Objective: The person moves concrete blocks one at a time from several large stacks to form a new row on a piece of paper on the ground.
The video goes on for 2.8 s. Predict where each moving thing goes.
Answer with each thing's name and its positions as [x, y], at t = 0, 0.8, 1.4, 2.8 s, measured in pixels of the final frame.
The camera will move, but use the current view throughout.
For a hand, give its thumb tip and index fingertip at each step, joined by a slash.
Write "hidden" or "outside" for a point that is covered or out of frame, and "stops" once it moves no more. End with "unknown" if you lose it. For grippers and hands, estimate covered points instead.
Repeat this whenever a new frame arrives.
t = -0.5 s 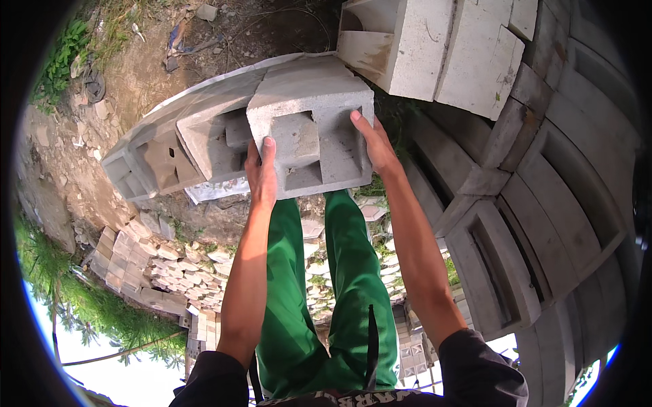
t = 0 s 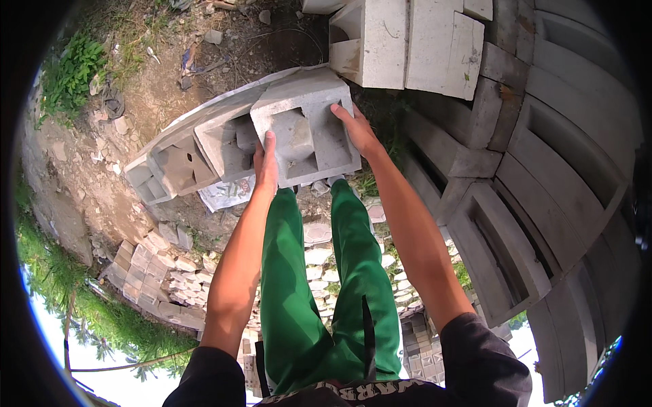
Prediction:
gray square concrete ventilation block: [307, 132] [319, 126] [319, 126] hidden
left hand: [270, 133]/[268, 132] [291, 318]/[273, 314] [405, 358]/[397, 347] [448, 349]/[444, 351]
right hand: [335, 107]/[344, 100] [326, 338]/[327, 337] [384, 367]/[372, 362] [427, 355]/[425, 353]

